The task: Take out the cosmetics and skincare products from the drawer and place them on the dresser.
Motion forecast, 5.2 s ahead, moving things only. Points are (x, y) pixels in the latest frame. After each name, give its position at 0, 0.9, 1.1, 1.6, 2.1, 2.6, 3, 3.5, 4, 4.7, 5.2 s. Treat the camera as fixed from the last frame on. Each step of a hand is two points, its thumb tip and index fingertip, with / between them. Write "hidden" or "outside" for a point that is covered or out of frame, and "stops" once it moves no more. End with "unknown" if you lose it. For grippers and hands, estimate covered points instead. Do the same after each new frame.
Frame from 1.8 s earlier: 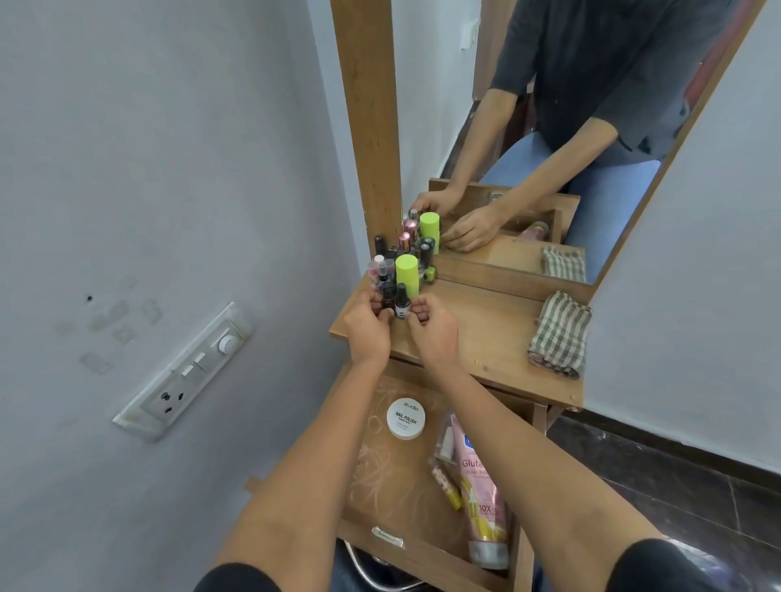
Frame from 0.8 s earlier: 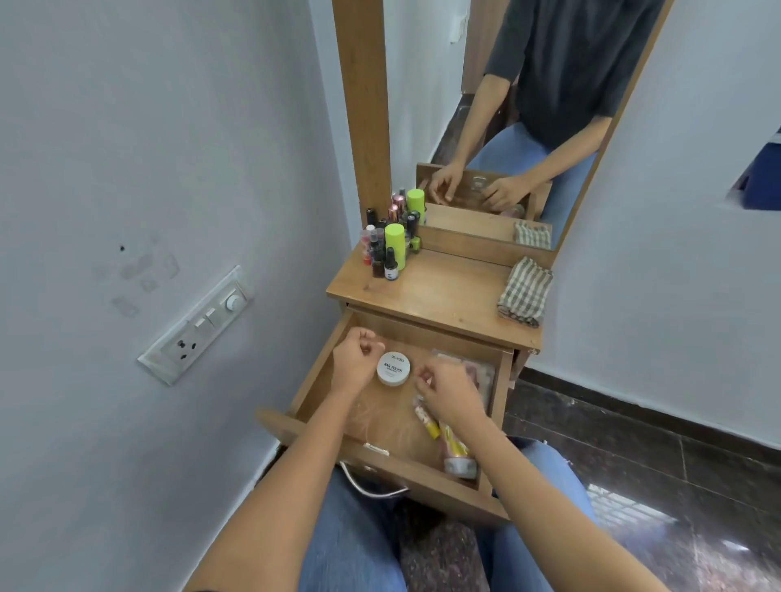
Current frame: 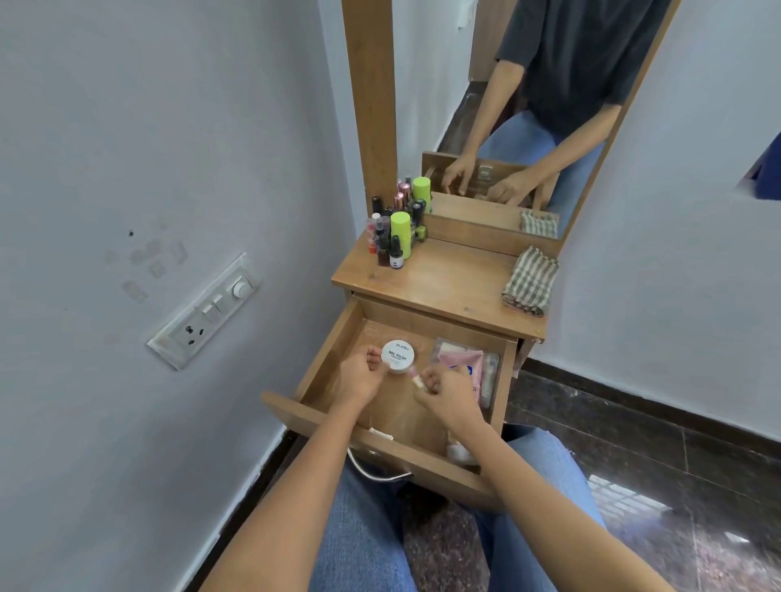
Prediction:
small yellow and pink lip balm tube: (417, 381) (356, 297) (350, 282) (357, 254) (364, 243) (369, 241) stops
round white jar: (398, 355) (395, 355) (391, 357) (388, 306) (384, 277) (383, 276) (368, 274) (358, 266) stops
pink Vaseline lotion tube: (464, 376) (464, 376) (464, 376) (464, 376) (464, 376) (464, 376) (464, 376) (464, 376) (464, 376) (453, 402) (453, 340)
left hand: (386, 363)/(381, 355) (358, 296)/(351, 287) (354, 281)/(346, 273) (359, 251)/(353, 243) (363, 255)/(360, 246) (363, 254)/(363, 247) (329, 275)/(331, 270) (330, 285)/(333, 281) (361, 322)/(364, 316) (402, 377)/(405, 372) (402, 372)/(405, 365)
right hand: (418, 388)/(422, 386) (391, 363)/(402, 333) (390, 369)/(394, 342) (384, 319)/(389, 292) (384, 292)/(387, 277) (384, 290)/(385, 276) (374, 290)/(371, 278) (369, 273)/(358, 260) (439, 335)/(439, 323) (443, 391)/(476, 378) (443, 343)/(449, 331)

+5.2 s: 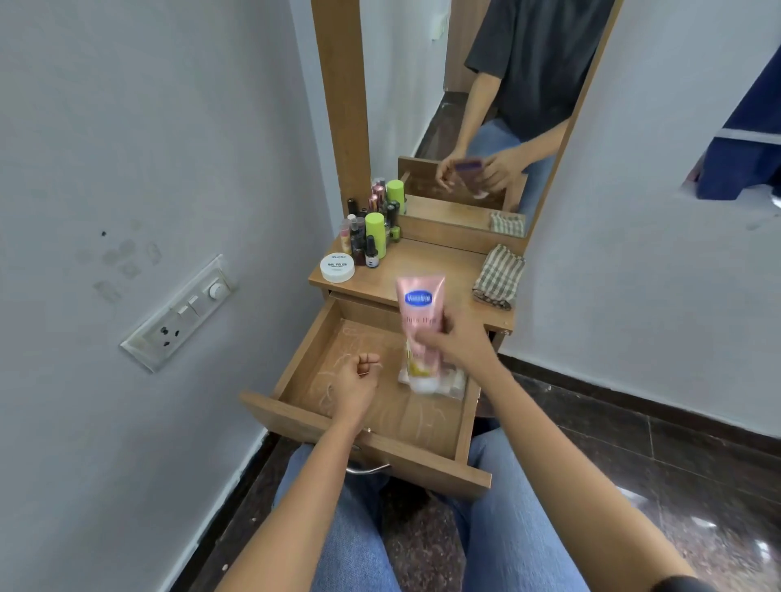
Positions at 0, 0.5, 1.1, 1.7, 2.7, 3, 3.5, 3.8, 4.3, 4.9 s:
pink Vaseline lotion tube: (422, 330) (417, 201) (414, 208) stops
clear plastic box of press-on nails: (444, 378) (444, 378) (444, 378) (440, 359) (419, 346) (421, 307) (441, 287) (449, 271) stops
left hand: (378, 366)/(381, 359) (386, 363)/(389, 359) (388, 367)/(391, 362) (404, 372)/(399, 377) (388, 360)/(387, 358) (388, 324)/(388, 321) (411, 302)/(404, 294) (421, 283)/(416, 276) (417, 285)/(418, 272) (359, 354)/(357, 340)
right hand: (415, 336)/(421, 325) (412, 214)/(424, 197) (410, 236)/(432, 216) (439, 380)/(425, 356) (419, 394)/(404, 364) (424, 340)/(410, 323) (449, 319)/(434, 302) (453, 295)/(442, 283) (456, 295)/(444, 272) (488, 304)/(495, 289)

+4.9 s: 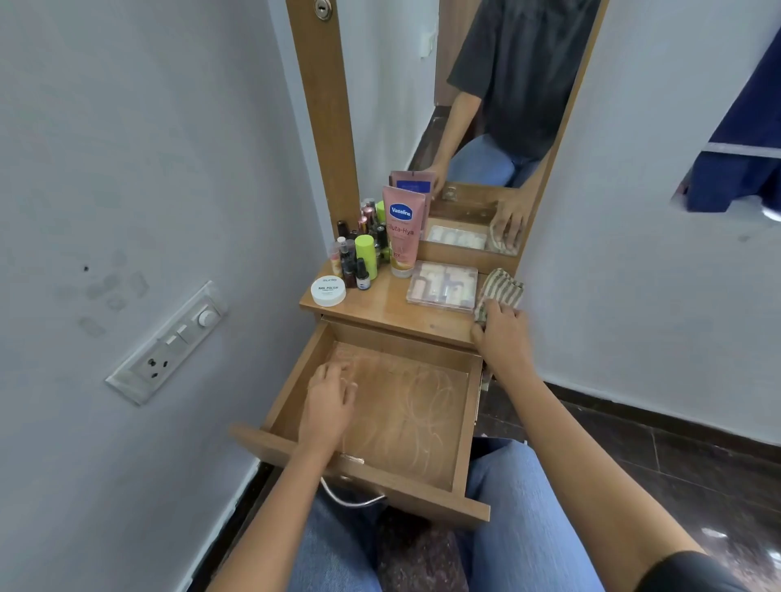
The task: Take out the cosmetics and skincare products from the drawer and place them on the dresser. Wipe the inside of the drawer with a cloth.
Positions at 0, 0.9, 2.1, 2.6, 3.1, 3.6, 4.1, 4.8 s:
green and white checked cloth: (499, 294) (443, 390) (442, 379) (435, 388) (404, 402) (380, 374) (386, 368) (386, 368)
left hand: (351, 381)/(349, 366) (317, 391)/(312, 373) (307, 394)/(310, 375) (304, 394)/(308, 375) (302, 392)/(307, 373) (295, 393)/(306, 372) stops
right hand: (481, 325)/(488, 309) (426, 420)/(434, 396) (420, 398)/(443, 372) (426, 416)/(439, 380) (413, 432)/(407, 393) (381, 403)/(379, 366) (398, 386)/(385, 356) (408, 381)/(380, 354)

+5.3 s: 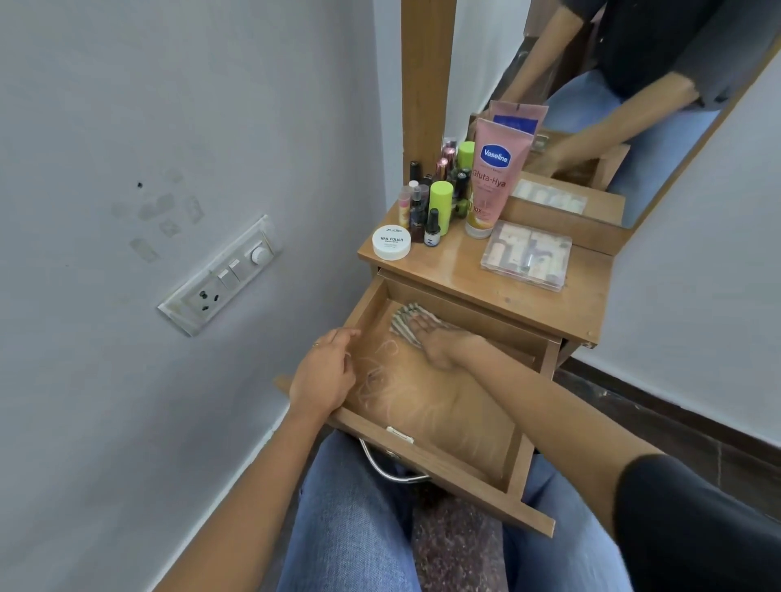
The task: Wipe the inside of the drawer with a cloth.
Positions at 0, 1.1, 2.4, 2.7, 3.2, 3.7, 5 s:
green and white checked cloth: (414, 323) (389, 332) (430, 422) (385, 399) (359, 380) (381, 343) (361, 391)
right hand: (433, 344)/(411, 308) (388, 361)/(377, 322) (445, 437)/(414, 414) (400, 416)/(372, 394) (373, 390)/(356, 381) (381, 364)/(371, 341) (370, 402)/(343, 380)

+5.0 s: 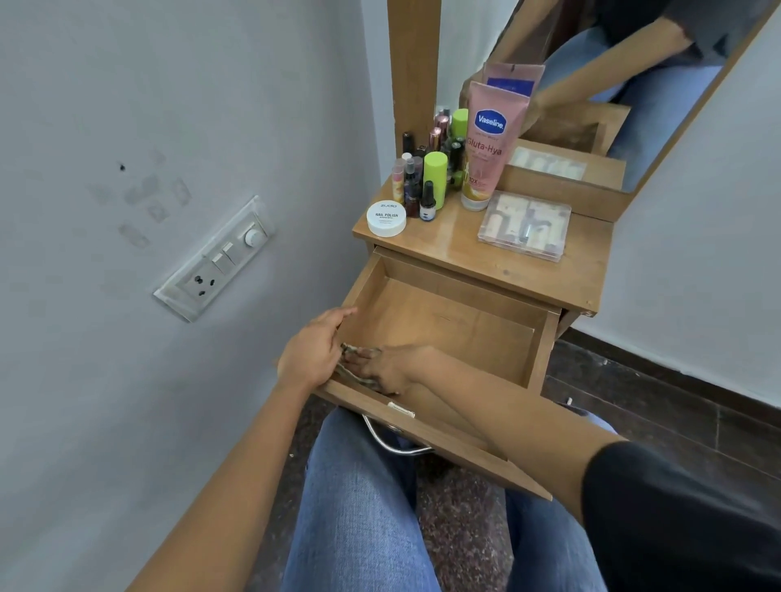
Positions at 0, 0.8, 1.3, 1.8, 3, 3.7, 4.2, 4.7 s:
green and white checked cloth: (362, 369) (390, 299) (420, 306) (484, 324) (392, 377) (391, 378) (422, 392) (468, 408)
left hand: (330, 335)/(356, 305) (331, 333)/(357, 308) (330, 334)/(357, 308) (331, 333)/(357, 307) (328, 332)/(356, 307) (329, 336)/(355, 308) (329, 336)/(357, 308) (419, 359)/(445, 346)
right hand: (372, 379)/(345, 359) (419, 311)/(386, 288) (434, 322)/(422, 294) (484, 339)/(486, 311) (417, 393)/(380, 381) (431, 389)/(379, 376) (459, 406)/(410, 393) (527, 377)/(500, 339)

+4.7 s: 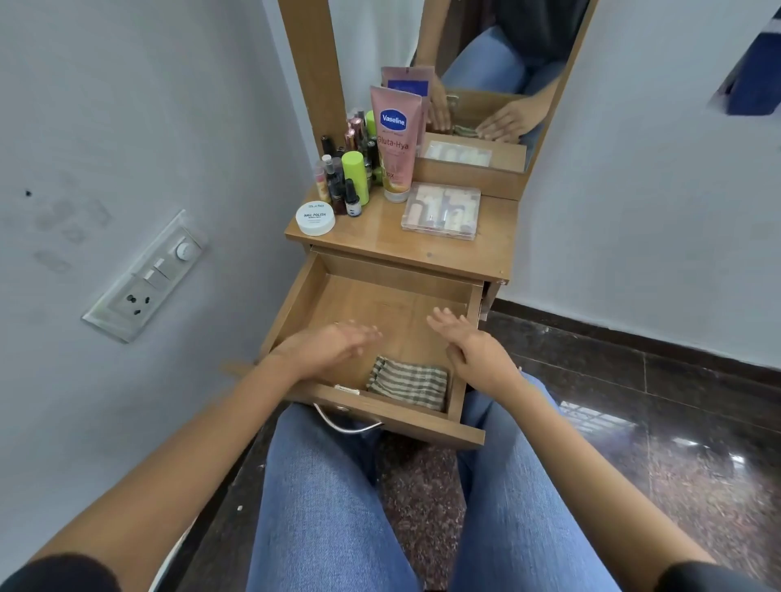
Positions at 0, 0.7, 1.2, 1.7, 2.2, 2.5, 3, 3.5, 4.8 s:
green and white checked cloth: (409, 382) (405, 382) (427, 386) (441, 332) (445, 317) (447, 313) (341, 287) (418, 305) (350, 365)
left hand: (360, 344)/(383, 329) (372, 377)/(413, 391) (414, 388)/(439, 389) (439, 341)/(453, 319) (440, 335)/(454, 307) (445, 327)/(450, 302) (351, 296)/(342, 279) (427, 321)/(421, 290) (326, 363)/(359, 380)
right hand: (457, 346)/(430, 316) (468, 349)/(464, 319) stops

